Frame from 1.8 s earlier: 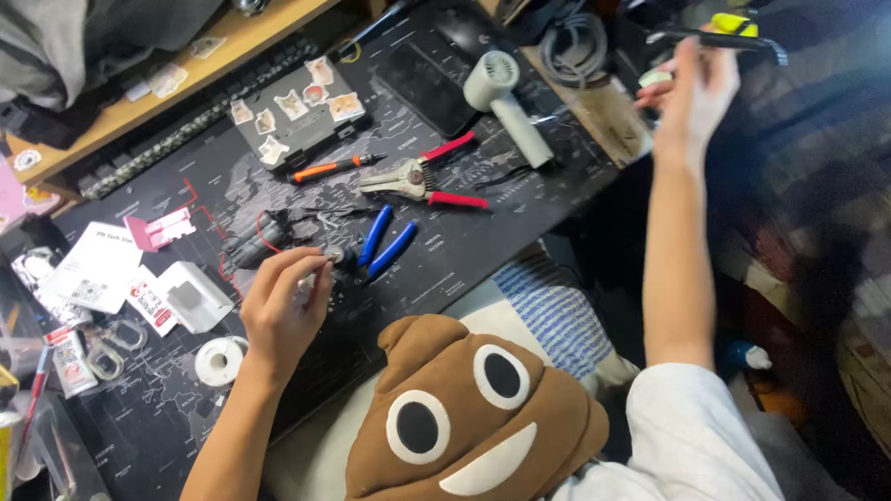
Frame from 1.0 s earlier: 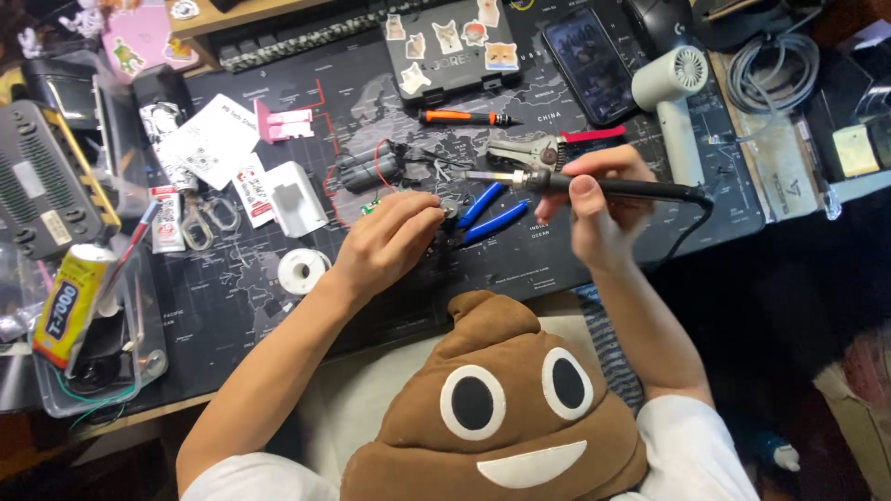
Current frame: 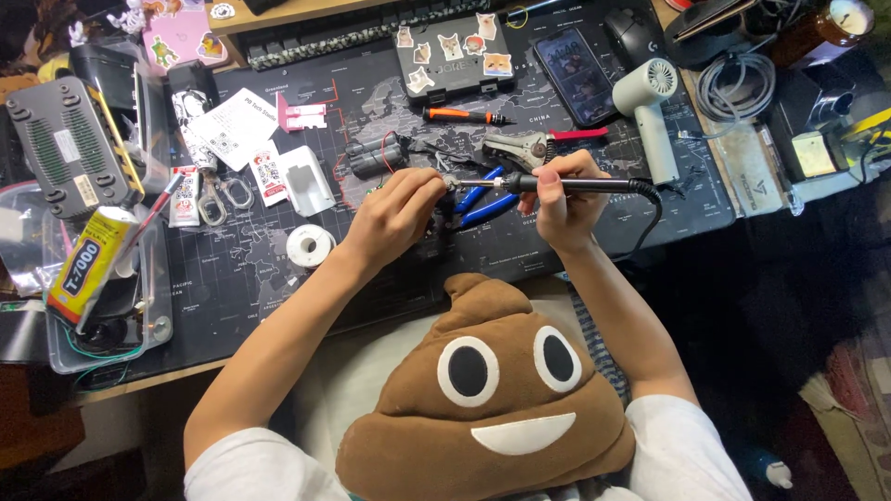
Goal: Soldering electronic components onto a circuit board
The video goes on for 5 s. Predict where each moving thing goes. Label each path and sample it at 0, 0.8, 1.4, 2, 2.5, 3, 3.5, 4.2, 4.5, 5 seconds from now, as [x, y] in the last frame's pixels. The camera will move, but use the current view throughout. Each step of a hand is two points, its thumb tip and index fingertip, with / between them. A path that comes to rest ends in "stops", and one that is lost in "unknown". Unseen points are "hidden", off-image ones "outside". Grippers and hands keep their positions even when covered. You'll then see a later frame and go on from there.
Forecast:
black soldering iron: [554, 184] [547, 183] [547, 188] [551, 196] [551, 192] [554, 191] [554, 163] stops
right hand: [542, 171]/[535, 177] [541, 170]/[534, 177] [538, 176]/[537, 185] [534, 188]/[535, 188] [525, 185]/[530, 184] [530, 183]/[532, 185] [531, 159]/[535, 163] [525, 165]/[531, 169] [524, 162]/[533, 166] [532, 164]/[538, 168]

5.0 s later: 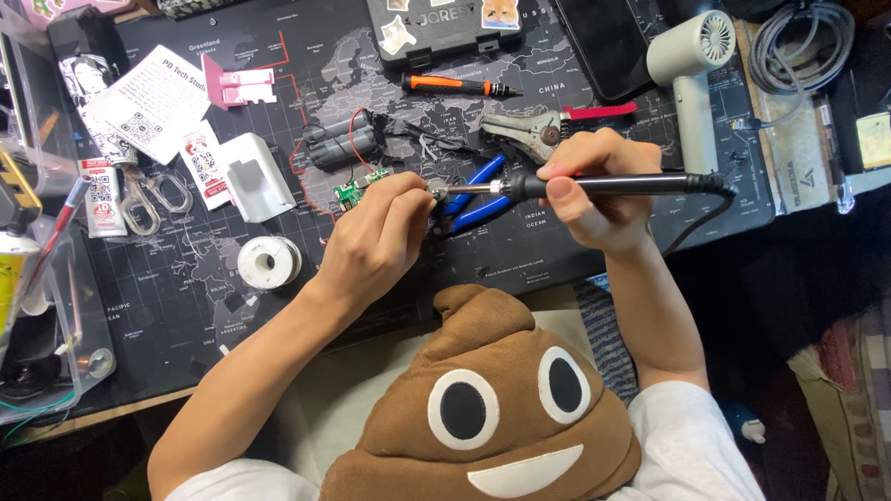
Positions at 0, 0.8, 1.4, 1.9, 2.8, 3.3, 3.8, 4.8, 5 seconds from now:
black soldering iron: [576, 185] [574, 192] [570, 197] [574, 191] [502, 163] [471, 174] [492, 174] [565, 188] [564, 183]
right hand: [546, 178]/[552, 180] [540, 183]/[549, 184] [536, 188]/[545, 189] [541, 179]/[549, 184] [471, 201]/[480, 203] [448, 202]/[456, 210] [465, 201]/[468, 212] [566, 188]/[568, 175] [553, 186]/[552, 174]

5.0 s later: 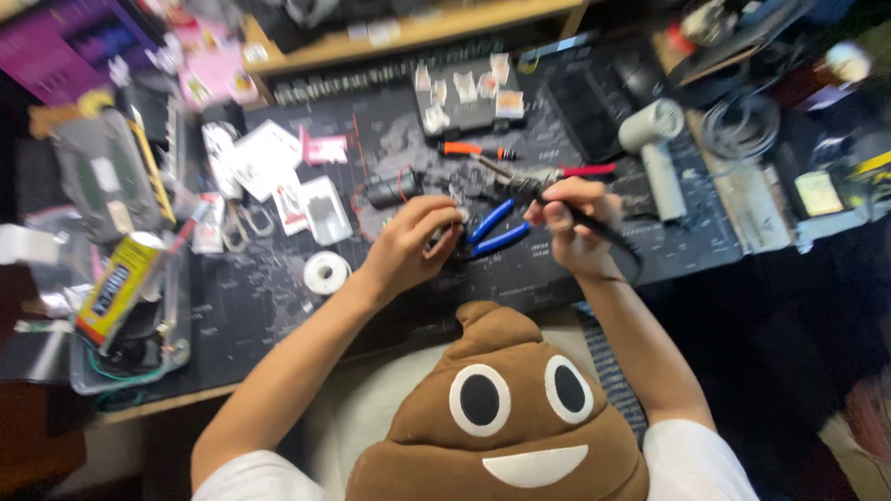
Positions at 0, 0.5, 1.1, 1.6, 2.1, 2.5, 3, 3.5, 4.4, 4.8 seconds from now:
black soldering iron: [554, 203] [561, 216] [570, 209] [567, 210] [571, 203] [574, 200] [623, 188] [697, 71] [579, 191] [584, 200]
black battery cells with silver ends: [459, 218] [462, 229] [461, 234] [461, 234] [461, 234] [461, 234] [461, 234] [471, 202] [468, 203] [466, 211]
left hand: [458, 225]/[461, 218] [466, 238]/[462, 208] [549, 381]/[558, 298] [380, 314]/[388, 247] [285, 359]/[286, 274] outside/[345, 329] outside/[388, 171] [468, 213]/[460, 199] [462, 206]/[462, 205] [463, 211]/[455, 213]
right hand: [546, 203]/[546, 199] [539, 210]/[532, 202] [542, 199]/[538, 192] [535, 199]/[533, 198] [555, 202]/[543, 187] [556, 196]/[545, 184] [623, 177]/[614, 173] [711, 49]/[692, 61] [575, 188]/[570, 192] [580, 194]/[574, 198]

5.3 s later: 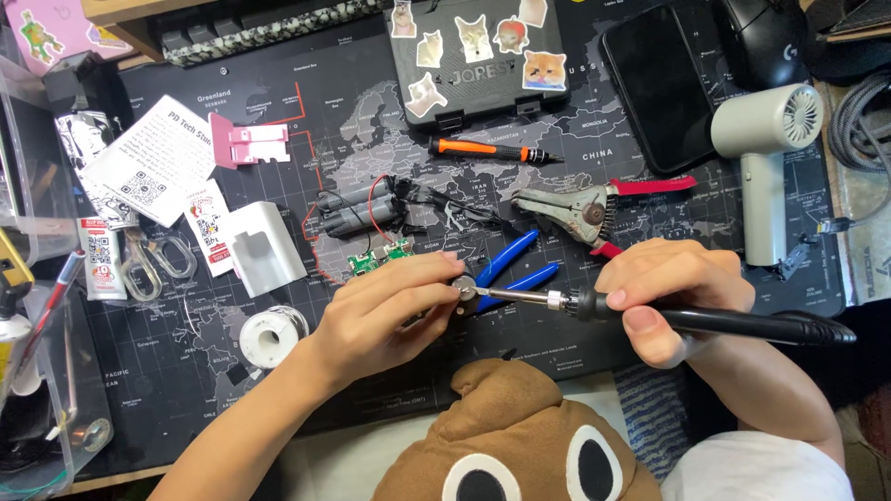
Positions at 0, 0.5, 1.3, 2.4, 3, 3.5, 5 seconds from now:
black soldering iron: [647, 312] [637, 311] [634, 305] [633, 331] [636, 363] [632, 355] [630, 341]
left hand: [450, 306]/[454, 297] [450, 304]/[455, 291] [450, 296]/[456, 289] [453, 285]/[459, 291] [446, 289]/[459, 291] [443, 286]/[458, 290] [457, 280]/[458, 289]
right hand: [632, 300]/[619, 295] [612, 304]/[604, 294] [610, 294]/[598, 289] [587, 323]/[586, 334] [574, 358]/[565, 344] [574, 349]/[574, 342] [577, 329]/[584, 342]

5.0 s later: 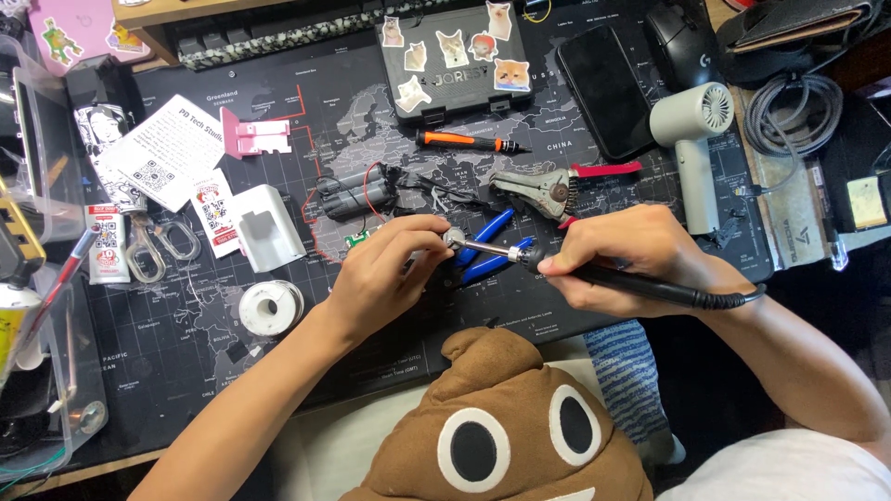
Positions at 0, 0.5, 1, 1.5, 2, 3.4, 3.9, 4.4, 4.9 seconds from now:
black soldering iron: [590, 273] [590, 266] [580, 271] [587, 267] [593, 276] [596, 273] [598, 266] [597, 248] [596, 213]
left hand: [444, 245]/[446, 250] [445, 247]/[444, 248] [446, 250]/[446, 252] [444, 252]/[447, 256] [441, 253]/[447, 260] [448, 254]/[444, 249] [440, 259]/[441, 240] [434, 257]/[440, 229] [370, 298]/[369, 252]
right hand: [548, 269]/[554, 278] [578, 261]/[581, 257] [568, 268]/[569, 263] [578, 266]/[583, 262] [581, 277]/[587, 272] [585, 276]/[590, 272] [591, 270]/[606, 263] [594, 256]/[603, 251] [606, 242]/[609, 225]

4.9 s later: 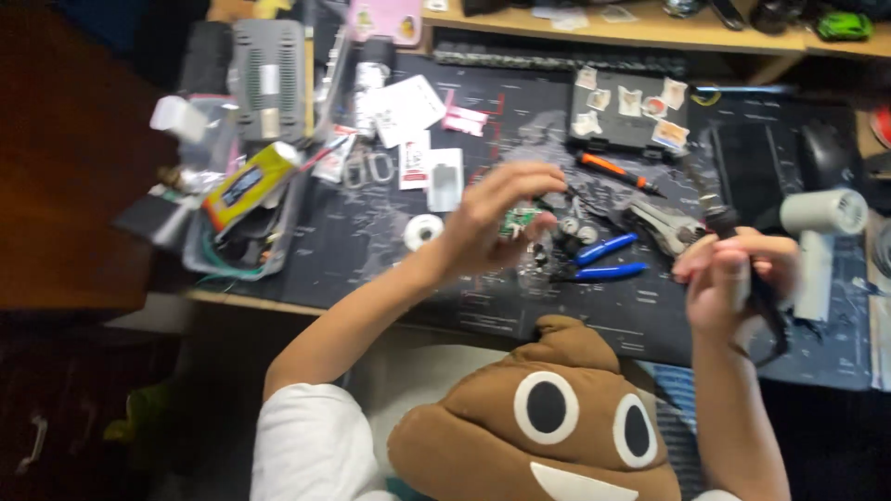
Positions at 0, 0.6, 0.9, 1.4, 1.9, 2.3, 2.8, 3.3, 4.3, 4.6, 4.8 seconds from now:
black soldering iron: [727, 234] [755, 239] [793, 227] outside [783, 215] [737, 236] [725, 241] [719, 242] [712, 244] stops
short piece of solder wire: hidden hidden hidden hidden [568, 179] [556, 209] [571, 224] [569, 223] [579, 214] stops
left hand: [550, 218]/[560, 188] [363, 249]/[367, 236] [368, 203]/[329, 174] [374, 181]/[381, 157] [551, 187]/[570, 169] [553, 206]/[569, 191] [568, 227]/[560, 223] [562, 226]/[544, 227] [585, 225]/[566, 226] stops
right hand: [730, 256]/[733, 250] [757, 260]/[759, 257] [802, 244]/[804, 238] outside [772, 203]/[761, 203] [735, 227]/[739, 232] [723, 229]/[722, 236] [715, 234]/[710, 239] [696, 235]/[693, 242] [688, 234]/[686, 240] [685, 234]/[684, 240]

